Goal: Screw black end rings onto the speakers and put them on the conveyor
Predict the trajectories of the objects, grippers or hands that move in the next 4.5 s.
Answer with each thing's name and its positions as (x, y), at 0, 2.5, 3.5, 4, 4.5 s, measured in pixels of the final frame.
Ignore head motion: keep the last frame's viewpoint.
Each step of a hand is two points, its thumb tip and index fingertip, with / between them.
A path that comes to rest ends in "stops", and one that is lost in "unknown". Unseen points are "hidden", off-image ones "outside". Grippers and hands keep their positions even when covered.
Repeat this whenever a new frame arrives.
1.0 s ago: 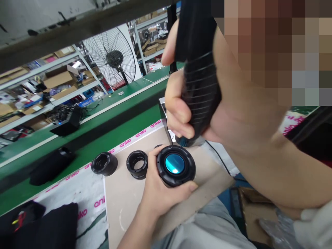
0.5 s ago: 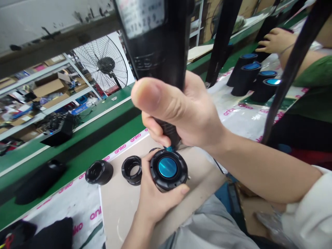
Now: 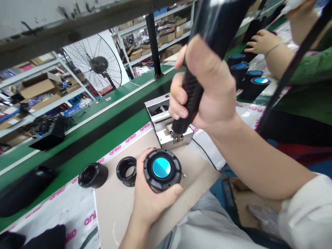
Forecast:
black electric screwdriver: (205, 55) hidden (140, 98) hidden hidden
left hand: (181, 182)/(152, 152) (182, 188)/(153, 152) (183, 188)/(155, 154) (188, 193)/(158, 154) (186, 192)/(160, 158)

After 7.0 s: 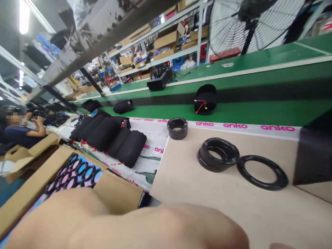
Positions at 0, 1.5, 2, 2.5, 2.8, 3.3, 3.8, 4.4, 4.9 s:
black electric screwdriver: hidden hidden hidden hidden outside outside (324, 185) (266, 164) (304, 212)
black cylindrical speaker with blue end: (132, 148) (133, 149) (193, 178) (201, 183) (220, 211) (214, 225) (213, 231) (213, 211) (195, 184)
black plastic end ring: (262, 172) (262, 172) (262, 172) (262, 172) (262, 172) (262, 172) (263, 167) (256, 168) (289, 210)

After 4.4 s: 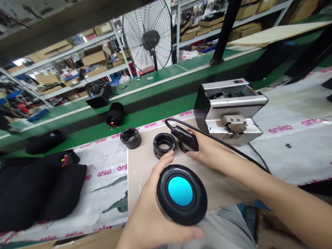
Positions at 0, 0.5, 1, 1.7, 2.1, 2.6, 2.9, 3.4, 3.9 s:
black electric screwdriver: (189, 140) (210, 159) (253, 170) (200, 179) (205, 171) (219, 150) (212, 145) (208, 149) (206, 152)
black cylindrical speaker with blue end: (182, 194) (167, 181) (164, 182) (163, 181) (177, 179) (185, 171) (183, 169) stops
black plastic end ring: (186, 147) (205, 164) (202, 177) (195, 183) (193, 182) (188, 178) (186, 173) (183, 173) (182, 173)
left hand: (201, 234)/(169, 157) (185, 195)/(159, 157) (185, 196)/(154, 157) (190, 202)/(143, 150) (204, 208)/(167, 153) (212, 208)/(167, 140) (206, 211)/(165, 135) (206, 212)/(169, 135) (209, 213)/(172, 136)
right hand: (188, 150)/(179, 131) (205, 169)/(199, 146) (232, 182)/(226, 159) (204, 193)/(190, 163) unknown

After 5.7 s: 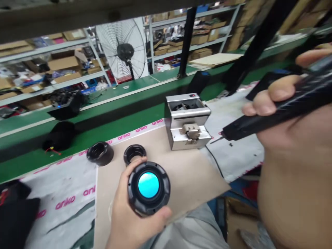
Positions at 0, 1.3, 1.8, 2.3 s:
black electric screwdriver: (288, 107) hidden (234, 67) hidden
black cylindrical speaker with blue end: (149, 188) (179, 168) stops
black plastic end ring: (149, 187) (179, 167) stops
left hand: (170, 201)/(141, 160) (202, 186)/(170, 148) (203, 186)/(169, 148) (203, 185)/(168, 146)

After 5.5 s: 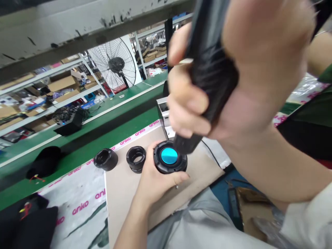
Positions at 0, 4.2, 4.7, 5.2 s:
black electric screwdriver: (209, 73) hidden hidden (139, 148)
black cylindrical speaker with blue end: hidden (143, 92) (57, 182) (127, 196)
left hand: (190, 172)/(164, 145) (150, 86)/(145, 84) (85, 179)/(32, 161) (146, 210)/(113, 180)

